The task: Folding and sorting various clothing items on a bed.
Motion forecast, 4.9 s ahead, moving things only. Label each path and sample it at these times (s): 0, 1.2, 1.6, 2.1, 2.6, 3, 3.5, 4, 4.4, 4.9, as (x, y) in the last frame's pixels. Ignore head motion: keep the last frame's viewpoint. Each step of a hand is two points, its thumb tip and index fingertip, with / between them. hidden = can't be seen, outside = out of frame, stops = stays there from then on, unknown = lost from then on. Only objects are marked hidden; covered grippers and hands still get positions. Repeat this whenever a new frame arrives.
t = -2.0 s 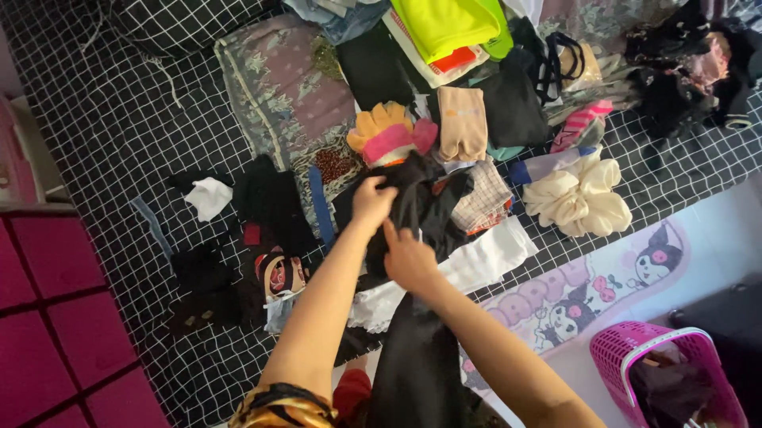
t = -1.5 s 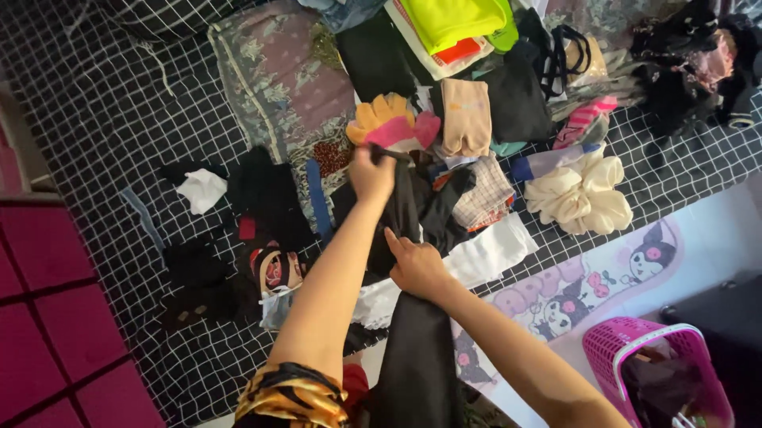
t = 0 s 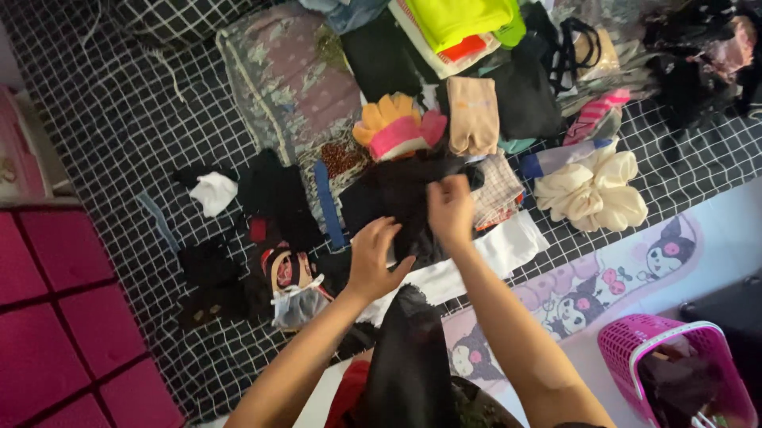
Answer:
black garment: (405, 204) (405, 198) (398, 192) (408, 126) (464, 176) (517, 87) (523, 88) (528, 85) (533, 80) (530, 77)
left hand: (410, 257)/(392, 225) (375, 196)/(366, 207) (400, 220)/(358, 198) (380, 142)/(366, 141) (471, 211)/(425, 141) (506, 109)/(487, 44) (414, 151)/(381, 109) (405, 161)/(370, 121) (400, 167)/(361, 128) (382, 181)/(353, 150)
right hand: (427, 184)/(437, 187) (432, 201)/(429, 195) (434, 169)/(441, 176) (462, 146)/(464, 145) (490, 183)/(487, 175) (542, 93)/(540, 82) (538, 91)/(534, 77) (544, 98)/(549, 60) (550, 88)/(587, 48) (515, 82)/(534, 49)

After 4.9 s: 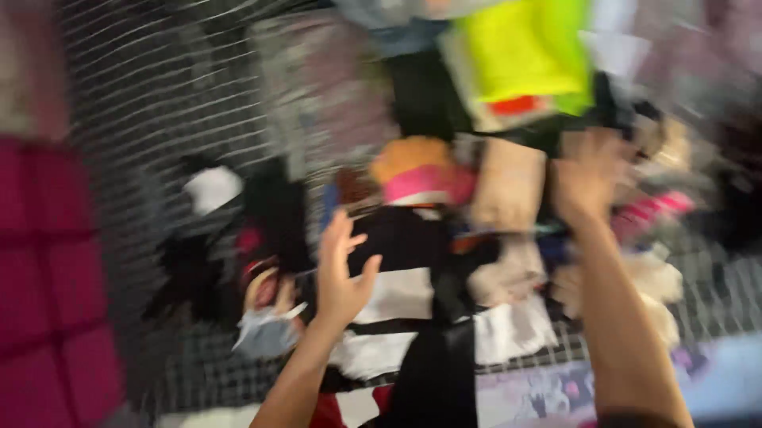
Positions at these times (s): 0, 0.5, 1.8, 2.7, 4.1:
white sock with black foot: (211, 187) (206, 193) (394, 275) (398, 285) (420, 293)
left hand: (375, 256)/(348, 220) (215, 210)/(190, 190) (285, 278)/(295, 270) (367, 305)/(384, 282) (353, 288)/(346, 280)
right hand: (556, 165)/(587, 134) (271, 312)/(273, 271) (445, 310)/(448, 286) (408, 351)/(417, 309) (443, 326)/(434, 316)

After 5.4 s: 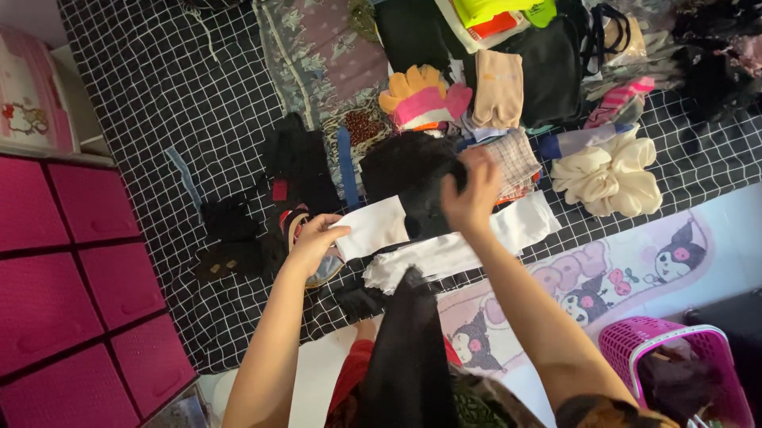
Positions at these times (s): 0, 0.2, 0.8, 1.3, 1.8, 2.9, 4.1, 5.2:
white sock with black foot: (399, 218) (379, 223) (433, 200) (443, 220) (400, 205) (489, 168) hidden (477, 87)
white sock with black foot: (399, 221) (379, 226) (434, 203) (444, 225) (402, 208) (492, 166) hidden (481, 85)
stack of socks with beige pair on top: (498, 89) (498, 89) (498, 89) (498, 89) (491, 91) (481, 105) (500, 98) (610, 80)
left hand: (348, 227)/(345, 221) (355, 216)/(357, 208) (418, 206)/(402, 188) (443, 218)/(443, 205) (393, 206)/(399, 197) (486, 174)/(481, 164) (450, 114)/(464, 110) (463, 115)/(476, 84)
right hand: (450, 176)/(462, 154) (386, 258)/(396, 209) (445, 201)/(451, 201) (444, 215)/(443, 208) (499, 90)/(499, 88) (480, 138)/(476, 96) (496, 96)/(484, 92) (606, 87)/(584, 92)

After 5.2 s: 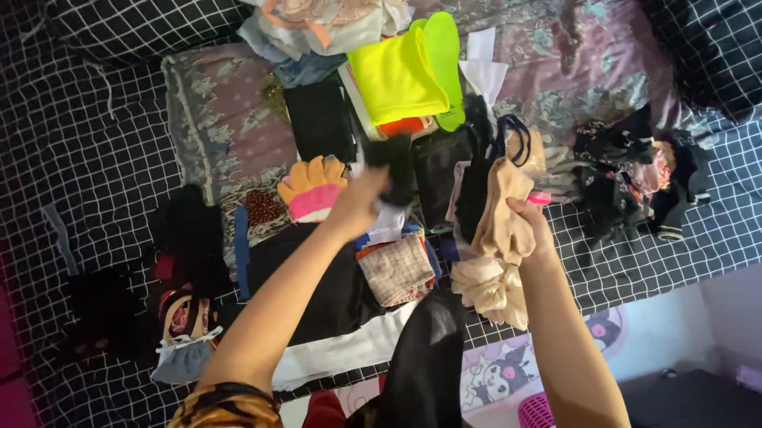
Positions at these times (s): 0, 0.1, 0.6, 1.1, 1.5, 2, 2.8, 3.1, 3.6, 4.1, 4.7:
white sock with black foot: (388, 178) (377, 198) (382, 191) (378, 199) (380, 197) (380, 197) (373, 198) hidden hidden hidden hidden
white sock with black foot: (388, 182) (377, 200) (382, 193) (378, 202) (380, 199) (379, 199) (376, 200) hidden hidden hidden hidden
stack of socks with beige pair on top: (500, 212) (493, 219) (487, 229) (499, 236) (487, 230) (487, 232) (467, 228) (404, 190) (390, 188) (375, 208) (400, 214)
left hand: (373, 204)/(387, 176) (362, 228)/(377, 218) (404, 219)/(380, 213) (368, 215)/(366, 207) (399, 223)/(377, 214) (381, 218)/(373, 209) (365, 202)/(369, 201) (372, 208)/(376, 195) (373, 195)/(360, 179) (282, 263)/(279, 250) (168, 360)/(167, 350)
right hand: (513, 199)/(493, 199) (504, 207)/(487, 206) (498, 217)/(482, 211) (508, 224)/(489, 217) (493, 217)/(477, 213) (495, 219)/(476, 214) (475, 214)/(457, 211) (409, 177)/(396, 173) (391, 185)/(399, 177) (371, 212)/(367, 179) (231, 273)/(226, 242)

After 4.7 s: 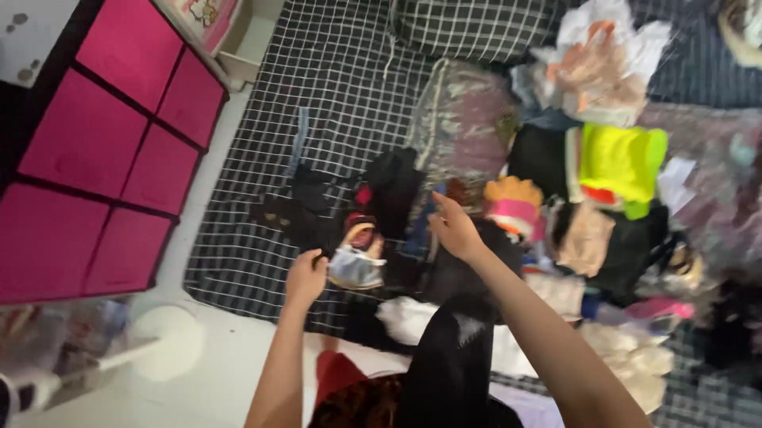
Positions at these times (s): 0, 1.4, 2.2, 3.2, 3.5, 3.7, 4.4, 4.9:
long black sock: (393, 176) (468, 204) (458, 235) (494, 268) (512, 284) (511, 283) (502, 278) (478, 275)
left hand: (323, 258)/(319, 250) (398, 220)/(404, 200) (405, 217)/(379, 229) (443, 259)/(430, 180) (447, 281)/(457, 212) (458, 290)/(478, 259) (443, 280)/(458, 239) (394, 254)/(396, 246)
right hand: (431, 216)/(434, 193) (524, 226)/(525, 208) (547, 238)/(540, 244) (577, 287)/(572, 294) (601, 303)/(592, 313) (574, 298)/(563, 300) (564, 287)/(557, 287) (532, 282)/(530, 285)

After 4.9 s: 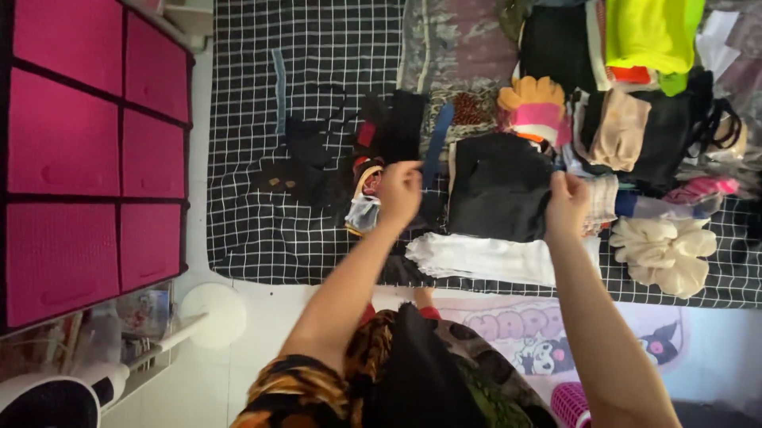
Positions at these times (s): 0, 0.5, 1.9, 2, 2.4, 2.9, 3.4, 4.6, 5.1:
long black sock: (502, 178) (522, 166) (522, 166) (522, 166) (522, 166) (522, 166) (504, 157) (460, 179) (477, 187)
short black sock: (307, 145) (307, 145) (494, 156) (513, 155) (707, 151) (663, 177) (591, 170) stops
left hand: (416, 171)/(416, 163) (322, 187)/(325, 180) (466, 152)/(492, 113) (482, 153)/(505, 117) (482, 158)/(482, 155) (477, 166)/(473, 169) (495, 168)/(491, 167) (468, 172)/(453, 153) (473, 163)/(489, 165)
right hand: (561, 172)/(558, 176) (486, 207)/(489, 203) (546, 169)/(539, 141) (561, 162)/(554, 146) (734, 162)/(721, 157) (699, 194)/(686, 188) (501, 167)/(506, 164) (466, 191)/(473, 180) (521, 202)/(498, 178)

